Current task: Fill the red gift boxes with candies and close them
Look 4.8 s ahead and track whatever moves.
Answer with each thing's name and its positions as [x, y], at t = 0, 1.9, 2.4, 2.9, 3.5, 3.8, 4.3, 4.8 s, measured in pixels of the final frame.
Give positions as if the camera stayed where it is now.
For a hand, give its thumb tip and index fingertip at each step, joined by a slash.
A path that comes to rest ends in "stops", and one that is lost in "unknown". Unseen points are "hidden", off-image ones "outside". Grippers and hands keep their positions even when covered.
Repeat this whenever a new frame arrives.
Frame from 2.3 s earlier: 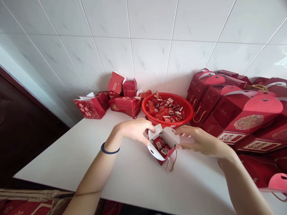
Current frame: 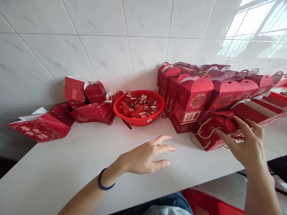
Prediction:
red gift box with white label: [75, 90] [75, 90] [70, 86] [72, 86] [146, 139] [145, 141] [142, 148] [142, 139]
left hand: [169, 166]/[176, 152] [157, 153]/[162, 153] [90, 83]/[94, 80] [64, 75]/[66, 80] [139, 132]/[139, 137] [136, 138]/[137, 137] [139, 160]/[136, 133] [138, 147]/[133, 134]

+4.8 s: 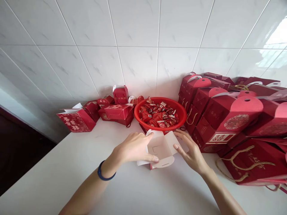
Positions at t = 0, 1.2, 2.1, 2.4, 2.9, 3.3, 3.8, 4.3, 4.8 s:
handful of red wrapped candies: hidden [175, 106] [170, 104] [171, 105] [172, 104] [176, 104] [175, 104] [175, 104] [174, 105]
left hand: [158, 160]/[152, 143] [167, 126]/[166, 126] [168, 105]/[165, 108] [171, 107]/[169, 109] [170, 108]/[169, 108] [163, 120]/[167, 116] [163, 121]/[160, 118] [163, 107]/[163, 107] [161, 105]/[167, 104]
right hand: [175, 144]/[173, 133] [168, 107]/[171, 107] [170, 104]/[169, 103] [172, 103]/[170, 103] [173, 103]/[171, 102] [177, 101]/[176, 100] [177, 101]/[177, 100] [176, 100]/[176, 102] [174, 102]/[173, 103]

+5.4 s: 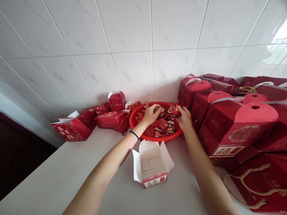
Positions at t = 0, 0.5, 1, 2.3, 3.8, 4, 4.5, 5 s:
red gift box with white label: [152, 165] [152, 165] [152, 165] [152, 165] [152, 165] [152, 165] [153, 169] [152, 173]
handful of red wrapped candies: [175, 110] [176, 110] [175, 111] [175, 112] [173, 116] [171, 115] [152, 153] [144, 178]
red wrapped candy: hidden hidden hidden hidden [153, 129] [145, 171] [145, 171] hidden
left hand: [159, 111]/[162, 109] [162, 133]/[166, 131] unknown
right hand: [176, 105]/[178, 108] [177, 106]/[180, 108] [176, 106]/[177, 107] [173, 107]/[175, 109] [171, 109]/[174, 111] [169, 109]/[172, 111] [143, 149]/[153, 149] [143, 157]/[142, 161]

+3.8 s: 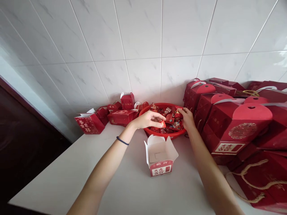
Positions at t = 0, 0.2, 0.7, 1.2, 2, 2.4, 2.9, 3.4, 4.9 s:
red gift box with white label: [161, 157] [161, 157] [160, 160] [159, 162] [158, 161] [158, 161] [160, 165] [160, 167] [235, 189]
handful of red wrapped candies: [179, 115] [177, 113] [161, 141] [154, 162] [154, 162] hidden hidden hidden hidden
red wrapped candy: [161, 124] [154, 157] [154, 157] hidden hidden hidden hidden hidden hidden
left hand: [163, 127]/[166, 121] [155, 141]/[159, 135] [147, 153]/[150, 145] [146, 155]/[150, 147] [148, 160]/[152, 149] [153, 154]/[149, 146] [151, 159]/[154, 145] [155, 160]/[155, 160] [181, 187]/[187, 176]
right hand: [177, 109]/[180, 111] [175, 108]/[178, 110] [153, 137]/[161, 139] [152, 145]/[151, 150] [166, 174]/[161, 165] [166, 176]/[162, 162] [167, 169]/[164, 161] [166, 170]/[166, 166] [226, 189]/[242, 178]

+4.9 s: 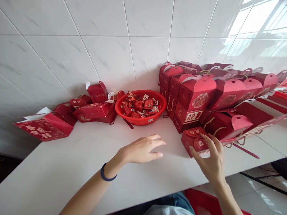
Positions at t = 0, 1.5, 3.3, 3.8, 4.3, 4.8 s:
red gift box with white label: [196, 142] [196, 136] stops
red floral gift box: [43, 127] [43, 127] [91, 135] [142, 139] [142, 142] [142, 142]
left hand: [161, 154]/[166, 145] [149, 137]/[153, 134] [89, 119]/[88, 124] [141, 124]/[127, 126] [137, 112]/[134, 121] [136, 120]/[141, 115]
right hand: [191, 144]/[200, 134] [189, 147]/[198, 138] [147, 150]/[143, 147] [147, 142]/[148, 134] [155, 106]/[153, 105] [142, 101]/[143, 101]

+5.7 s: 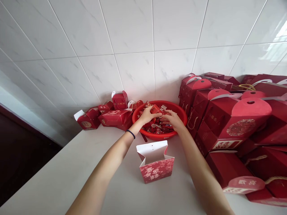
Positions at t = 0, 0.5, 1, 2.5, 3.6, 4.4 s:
red floral gift box: [156, 164] [156, 164] [156, 164] [153, 148] [153, 147] [152, 152]
handful of red wrapped candies: [164, 116] [168, 115] [169, 115] [155, 129] hidden hidden
left hand: [164, 114]/[158, 112] [157, 112]/[154, 116] [155, 122]/[156, 120] [142, 144]/[146, 138] [146, 140]/[151, 126] [146, 146]/[152, 123]
right hand: [161, 115]/[162, 112] [167, 112]/[168, 109] [167, 109]/[169, 110] [149, 136]/[151, 135] [160, 131]/[157, 121] [159, 154]/[159, 133]

